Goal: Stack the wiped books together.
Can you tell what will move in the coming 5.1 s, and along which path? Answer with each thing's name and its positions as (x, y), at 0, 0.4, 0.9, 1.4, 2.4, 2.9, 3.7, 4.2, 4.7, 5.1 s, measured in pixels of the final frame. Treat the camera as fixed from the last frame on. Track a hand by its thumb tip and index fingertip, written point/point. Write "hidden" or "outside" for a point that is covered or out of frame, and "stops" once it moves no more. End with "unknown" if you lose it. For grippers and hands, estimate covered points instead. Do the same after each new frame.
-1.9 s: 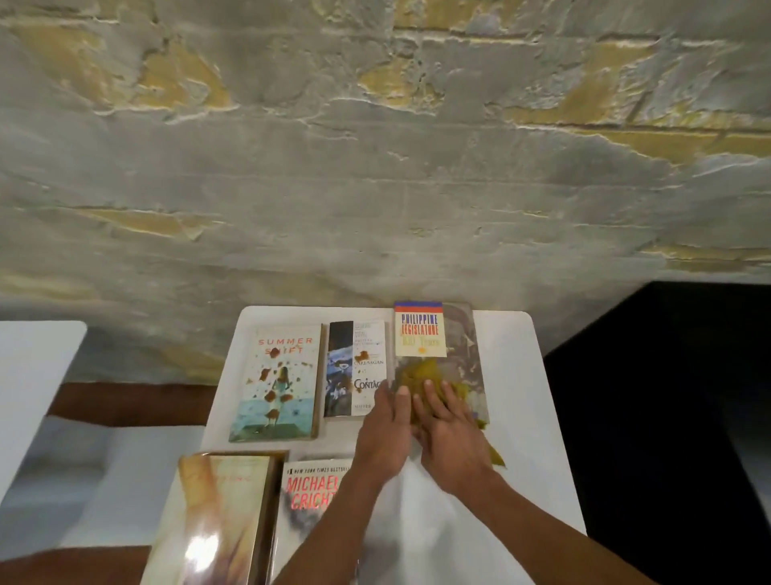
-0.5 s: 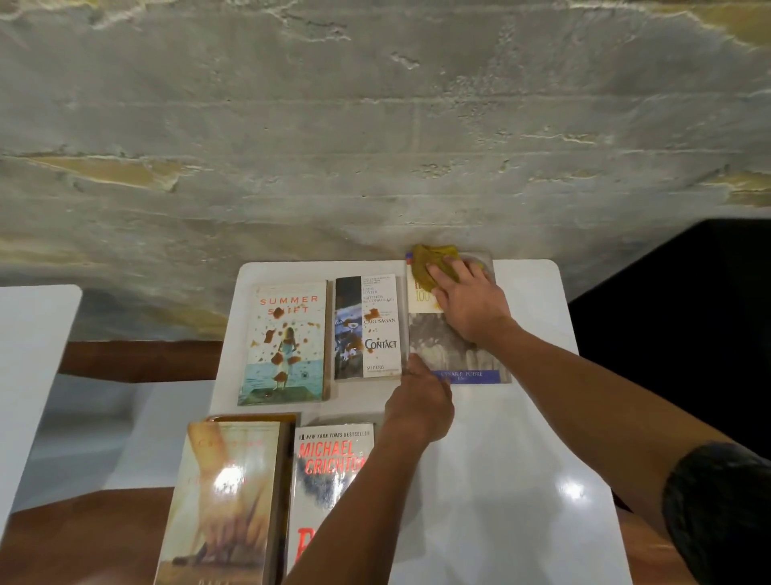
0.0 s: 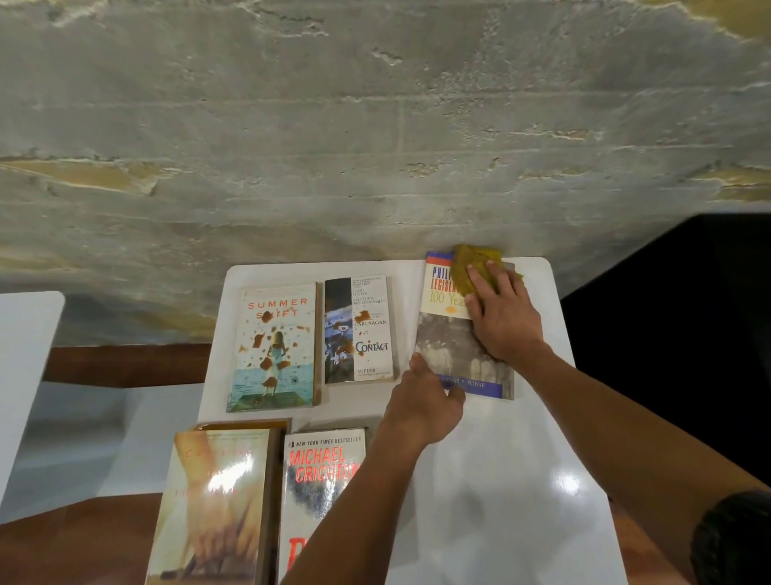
olive-green cloth: (475, 267) (463, 326) (448, 350) (448, 353) (523, 456) (490, 502) (470, 502) (490, 495) stops
book stack topped by Crossing on the Paris: (214, 513) (214, 513) (214, 513) (214, 513) (214, 513) (214, 513) (237, 519) (228, 517) stops
left hand: (457, 379)/(417, 349) (459, 368)/(418, 350) (438, 347)/(403, 340) (459, 353)/(404, 346) (460, 390)/(425, 378) (421, 426)/(428, 428) (150, 475)/(167, 463) (166, 497)/(188, 511) (164, 499)/(194, 518) (165, 503)/(195, 518)
right hand: (470, 294)/(474, 266) (460, 363)/(457, 329) (430, 406)/(436, 359) (445, 405)/(444, 364) (559, 438)/(519, 439) (489, 482)/(471, 488) (450, 445)/(472, 413) (200, 549)/(228, 501) (198, 550)/(220, 535) (199, 554)/(212, 545)

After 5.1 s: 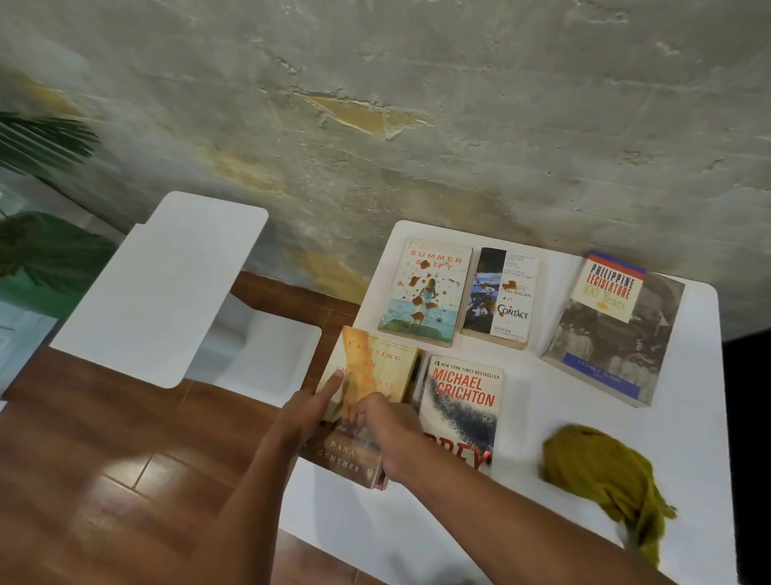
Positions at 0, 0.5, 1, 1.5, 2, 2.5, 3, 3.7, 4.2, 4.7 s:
Philippine Legislature book: (614, 327) (614, 327) (614, 327) (614, 327) (614, 327) (614, 327) (614, 327) (583, 383) (639, 395) (671, 399)
book stack topped by Crossing on the Paris: (360, 405) (360, 404) (338, 400) (338, 349) (506, 289) (605, 308) (615, 309) (617, 316) (653, 323) (684, 325)
left hand: (342, 366)/(336, 398) (355, 377)/(340, 400) (333, 379)/(317, 393) (331, 329)/(323, 351) (504, 265)/(488, 290) (605, 296)/(574, 302) (619, 310)/(576, 298) (604, 296)/(567, 317) (643, 326)/(605, 338) (679, 327)/(644, 349)
right hand: (359, 411)/(361, 413) (354, 403)/(356, 412) (350, 399)/(349, 407) (367, 342)/(370, 349) (550, 272)/(544, 288) (655, 296)/(639, 308) (663, 301)/(643, 319) (670, 319)/(652, 340) (707, 317)/(678, 337) (754, 334)/(747, 355)

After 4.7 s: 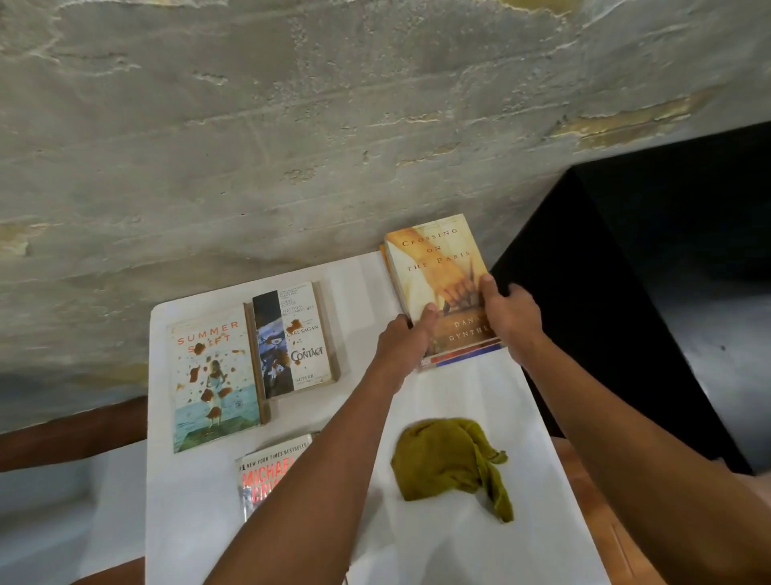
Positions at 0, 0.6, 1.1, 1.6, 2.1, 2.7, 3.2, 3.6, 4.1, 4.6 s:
olive-green cloth: (448, 460) (440, 469) (531, 432) (404, 473) (410, 502) (223, 470) (294, 384) (324, 341) (298, 309) (309, 312)
left hand: (432, 300)/(426, 325) (374, 373)/(385, 377) (350, 473)/(348, 465) (292, 519)/(279, 508) (279, 519)/(274, 506) (158, 450)/(196, 413) (149, 434)/(169, 434) (172, 468)/(145, 476) (169, 458)/(144, 465) (174, 463)/(148, 470)
right hand: (485, 274)/(496, 286) (451, 486)/(457, 461) (531, 447)/(544, 430) (441, 508)/(404, 460) (397, 482)/(392, 471) (194, 491)/(230, 396) (286, 351)/(290, 335) (315, 307)/(335, 296) (279, 303)/(288, 290) (290, 308)/(304, 290)

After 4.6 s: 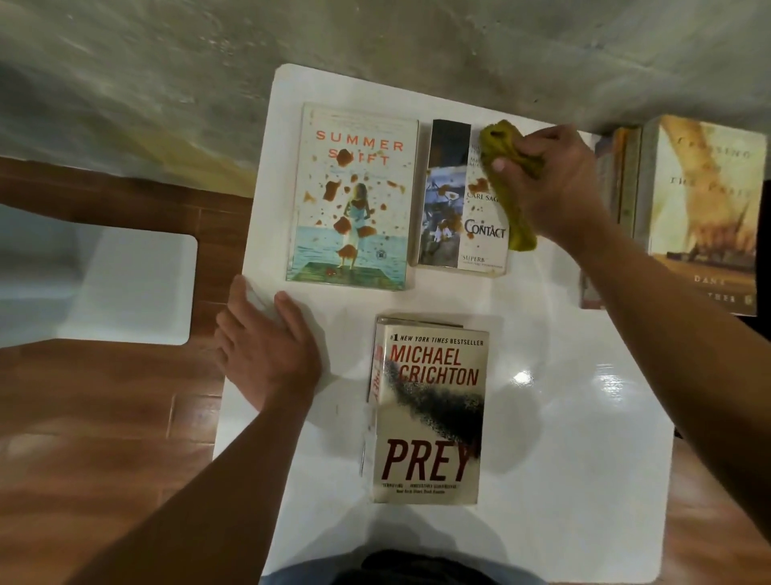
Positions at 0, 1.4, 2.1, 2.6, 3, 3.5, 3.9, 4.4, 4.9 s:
olive-green cloth: (507, 175) (512, 183) (503, 183) (502, 191) (510, 169) (482, 136) (453, 133) (483, 146) (500, 159)
Contact paperback book: (466, 197) (466, 197) (463, 198) (467, 198) (467, 195) (469, 194) (470, 198) (495, 197) (501, 198)
left hand: (284, 290)/(241, 283) (286, 293)/(243, 286) (458, 251)/(416, 193) (463, 249)/(425, 196) (462, 247)/(424, 191) (459, 244)/(423, 188) (458, 249)/(423, 190) (481, 249)/(448, 193) (485, 254)/(450, 193)
right hand: (498, 158)/(512, 142) (488, 155)/(499, 133) (488, 160)/(494, 143) (488, 168)/(489, 149) (493, 148)/(494, 128) (479, 142)/(473, 124) (456, 151)/(445, 144) (474, 160)/(461, 143) (488, 160)/(479, 139)

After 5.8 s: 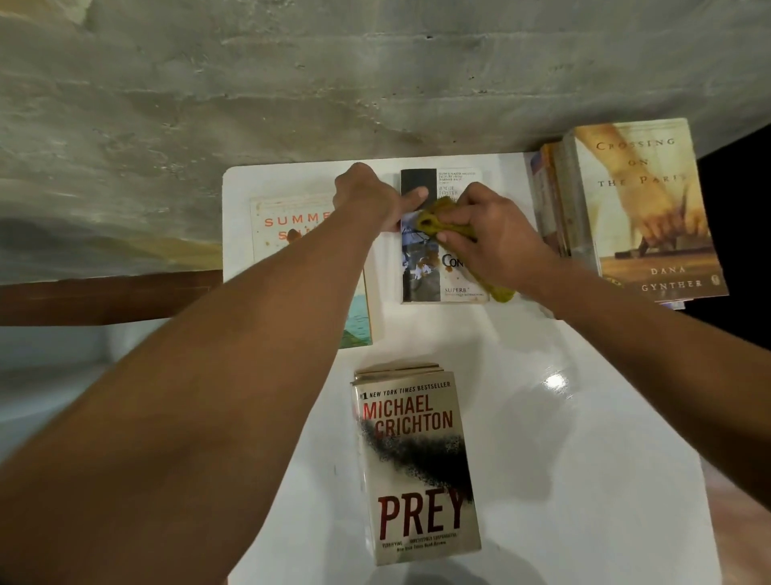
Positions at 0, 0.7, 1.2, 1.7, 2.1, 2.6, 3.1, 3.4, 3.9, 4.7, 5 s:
olive-green cloth: (448, 233) (440, 237) (426, 244) (425, 253) (437, 280) (466, 282) (491, 281) (495, 269) (496, 261) (498, 272) (498, 288)
Contact paperback book: (442, 235) (446, 235) (448, 234) (448, 235) (449, 232) (451, 229) (450, 230) (450, 232) (450, 231) (468, 230) (475, 240)
left hand: (429, 186)/(373, 194) (424, 189)/(392, 195) (426, 180)/(389, 186) (421, 192)/(392, 193) (432, 182)/(391, 178) (430, 187)/(391, 181) (433, 191)/(392, 184) (433, 192)/(393, 185) (428, 187)/(393, 188) (439, 186)/(434, 245) (461, 198)/(435, 246)
right hand: (442, 236)/(432, 222) (435, 243)/(419, 230) (433, 254)/(413, 243) (433, 268)/(415, 256) (442, 289)/(421, 273) (454, 287)/(438, 270) (476, 276)/(474, 251) (492, 252)/(500, 231) (507, 242)/(518, 232) (508, 250)/(515, 239) (512, 263)/(516, 250)

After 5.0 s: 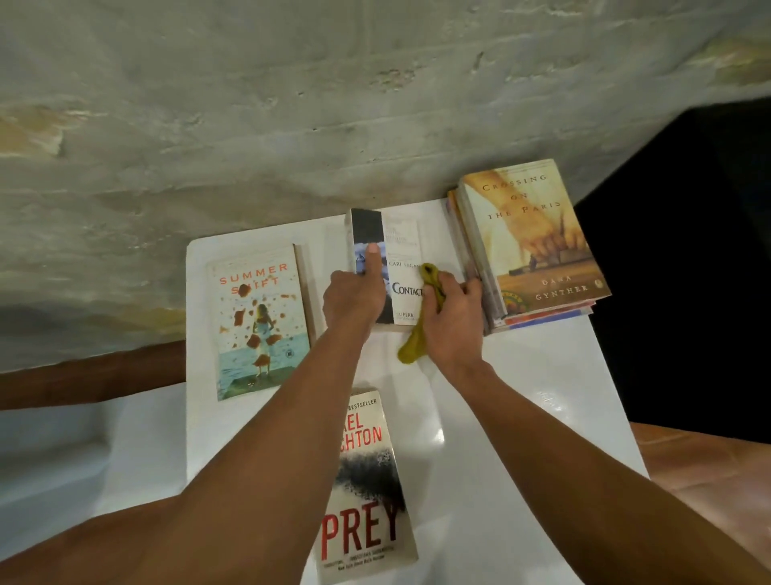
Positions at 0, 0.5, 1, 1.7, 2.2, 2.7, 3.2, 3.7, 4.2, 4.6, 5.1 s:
olive-green cloth: (426, 308) (453, 337) (580, 478) outside outside outside hidden hidden hidden outside outside
Contact paperback book: (388, 268) (375, 258) (531, 332) outside outside hidden hidden hidden hidden outside outside
left hand: (372, 234)/(370, 279) (320, 251)/(346, 260) (461, 315)/(491, 287) unknown
right hand: (432, 284)/(439, 273) (476, 284)/(459, 275) (622, 322)/(552, 294) outside outside outside unknown

